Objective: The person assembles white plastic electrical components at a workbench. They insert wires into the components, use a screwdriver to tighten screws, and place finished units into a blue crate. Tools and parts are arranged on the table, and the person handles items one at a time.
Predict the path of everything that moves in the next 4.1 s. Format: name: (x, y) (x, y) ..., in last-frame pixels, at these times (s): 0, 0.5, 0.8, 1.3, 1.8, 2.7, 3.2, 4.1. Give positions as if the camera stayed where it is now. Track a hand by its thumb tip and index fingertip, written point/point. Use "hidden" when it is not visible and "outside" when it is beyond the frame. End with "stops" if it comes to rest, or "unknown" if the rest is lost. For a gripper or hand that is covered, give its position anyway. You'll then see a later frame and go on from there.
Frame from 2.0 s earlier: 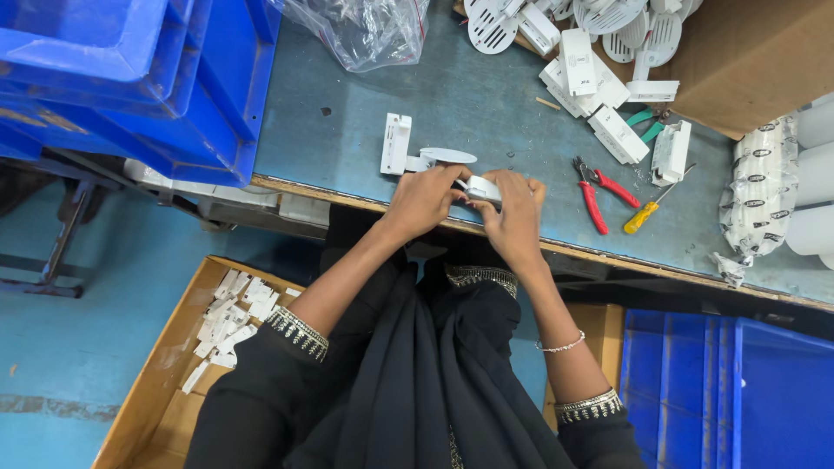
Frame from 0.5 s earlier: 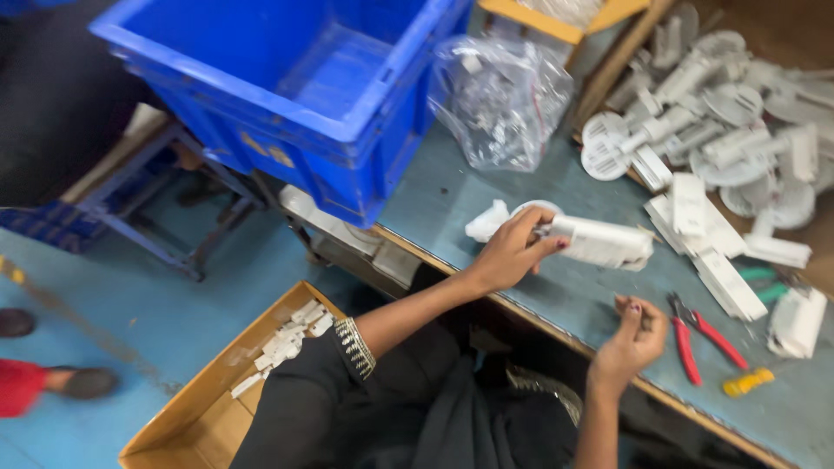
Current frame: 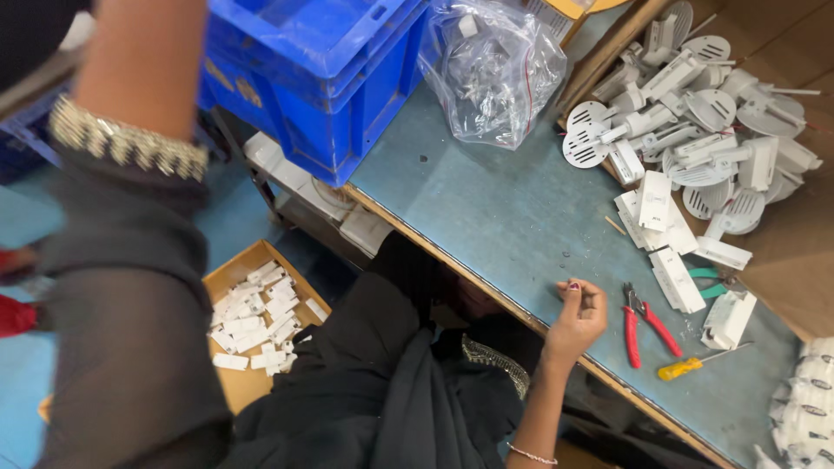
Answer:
white track adapter with round plate and driver box: (445, 160) (341, 83) (262, 24) stops
right hand: (575, 285)/(572, 282) (567, 279)/(563, 277) (562, 279)/(557, 278) (557, 287)/(554, 284) (554, 287)/(551, 286) (561, 298)/(561, 300) (555, 297)/(556, 299) (545, 280)/(551, 280)

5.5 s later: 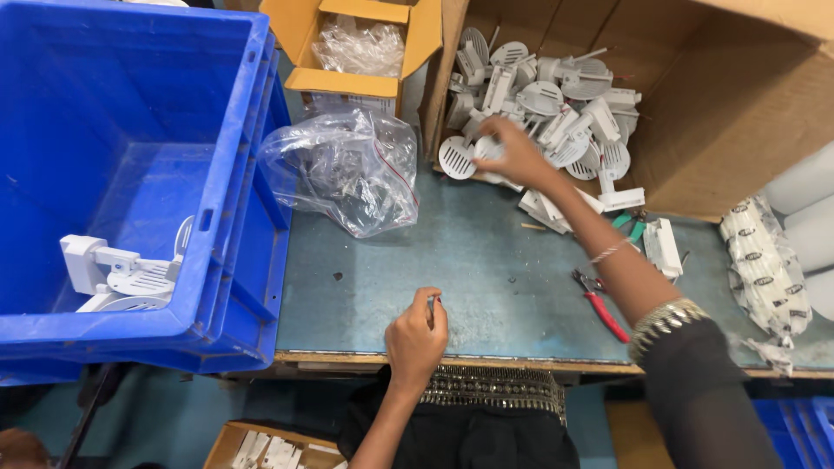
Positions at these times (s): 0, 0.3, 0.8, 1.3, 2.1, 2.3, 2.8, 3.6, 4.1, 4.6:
white track adapter with round slotted plate: (459, 156) (459, 156) (459, 156) (452, 147) (444, 267) (446, 263) (429, 279) stops
white track adapter with round slotted plate: (493, 150) (558, 74) (561, 107) stops
left hand: (436, 302)/(437, 294) (436, 299)/(436, 291) (434, 299)/(436, 292) (435, 304)/(434, 297) (456, 308)/(444, 281) (470, 310)/(471, 285) (493, 307)/(487, 299) (485, 303)/(479, 298) (491, 314)/(485, 301) (483, 310)/(484, 301)
right hand: (474, 166)/(479, 132) (535, 102)/(551, 64) (477, 139)/(480, 112) (459, 150)/(457, 145) (497, 273)/(493, 267) (513, 294)/(511, 279) (505, 300)/(507, 295) (499, 316)/(497, 291) (505, 308)/(508, 291) (559, 236)/(578, 214)

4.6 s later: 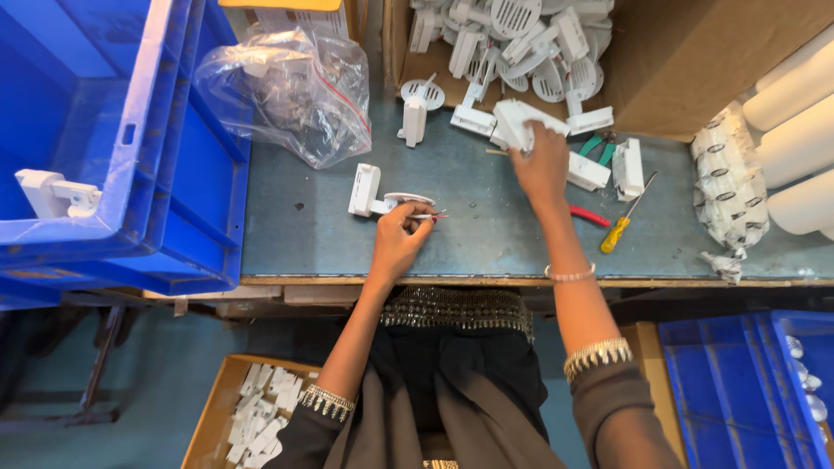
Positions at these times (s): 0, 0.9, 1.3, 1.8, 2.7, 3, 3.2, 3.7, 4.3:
white rectangular driver box: (516, 126) (470, 232) stops
yellow-handled screwdriver: (624, 220) (624, 220) (613, 219) (716, 194) hidden hidden hidden hidden (514, 352)
right hand: (511, 145)/(529, 120) (488, 228)/(489, 205) (626, 241)/(612, 221) (795, 190)/(758, 176) (381, 379)/(355, 362) (377, 384)/(359, 360) (413, 400)/(391, 389) (408, 383)/(395, 366) (532, 332)/(525, 350)

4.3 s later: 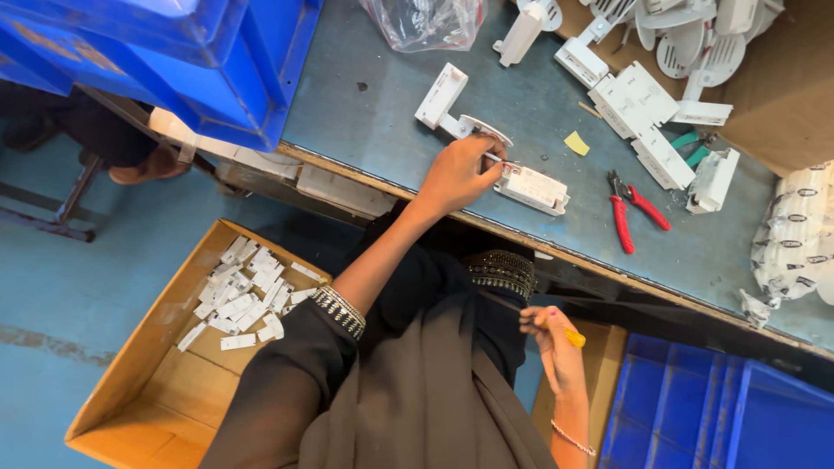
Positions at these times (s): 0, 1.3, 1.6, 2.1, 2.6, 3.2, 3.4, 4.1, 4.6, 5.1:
yellow-handled screwdriver: (554, 328) (699, 244) (704, 219) (699, 188) (649, 153) (638, 146) (634, 146) (625, 135) (628, 151) (627, 158)
left hand: (500, 167)/(501, 158) (508, 162)/(510, 151) (510, 163)/(513, 153) (512, 161)/(513, 146) (515, 175)/(513, 167) (515, 173)/(511, 165) (514, 175)/(511, 168) (511, 178)/(509, 169) (516, 170)/(513, 161) (513, 171)/(511, 162)
right hand: (553, 309)/(538, 321) (815, 256)/(731, 280) outside/(743, 259) (833, 179)/(733, 223) (754, 134)/(679, 194) (726, 122)/(670, 181) (720, 120)/(666, 182) (700, 93)/(664, 153) (698, 103)/(659, 162) (693, 110)/(655, 165)

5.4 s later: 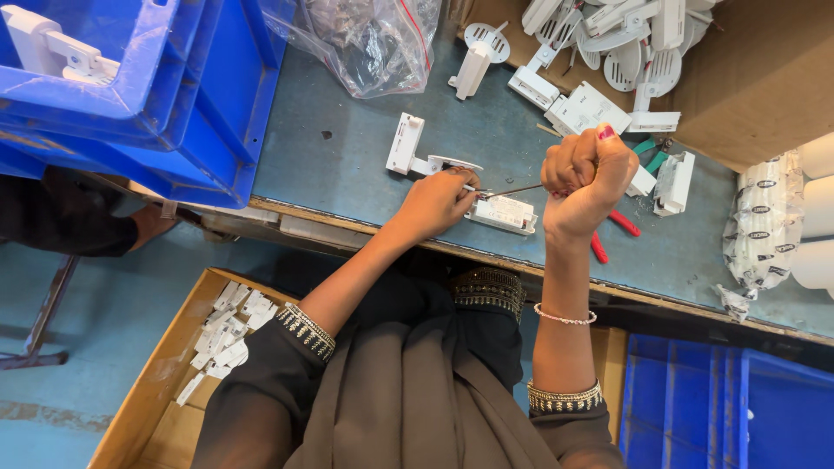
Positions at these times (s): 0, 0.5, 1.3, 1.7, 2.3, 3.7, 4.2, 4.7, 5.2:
yellow-handled screwdriver: (554, 184) (554, 182) (575, 188) (565, 187) (556, 184) (531, 181) (540, 180) stops
right hand: (611, 131)/(592, 182) (614, 129)/(595, 179) (648, 147)/(621, 193) (629, 146)/(608, 194) (617, 143)/(599, 191) (569, 135)/(563, 182) (578, 134)/(570, 182) (585, 131)/(574, 177) (594, 133)/(579, 178)

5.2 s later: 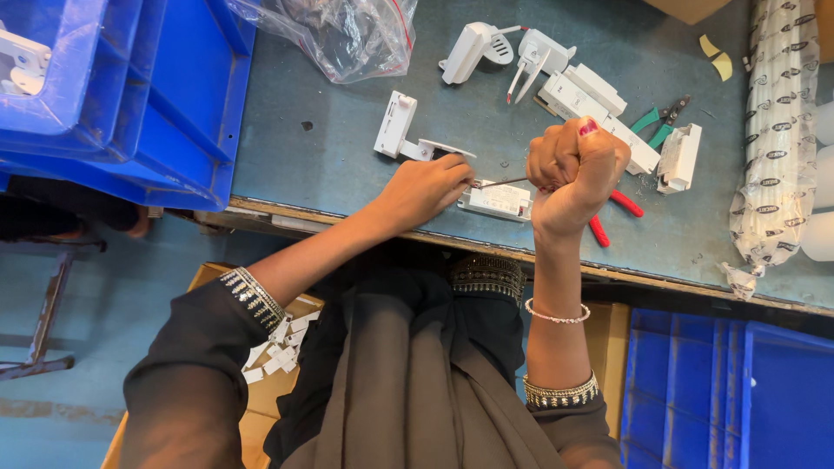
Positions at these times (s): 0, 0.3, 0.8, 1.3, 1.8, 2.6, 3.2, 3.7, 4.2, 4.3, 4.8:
yellow-handled screwdriver: (537, 177) (536, 177) (538, 179) (537, 178) (539, 179) (635, 199) (553, 174) stops
right hand: (591, 126)/(575, 176) (593, 125)/(577, 175) (598, 131)/(579, 181) (596, 135)/(576, 181) (600, 138)/(581, 185) (745, 216)/(690, 215) (553, 197)/(563, 187) (482, 222)/(501, 191) (489, 216)/(508, 186) (481, 216)/(499, 185) (484, 213)/(499, 189)

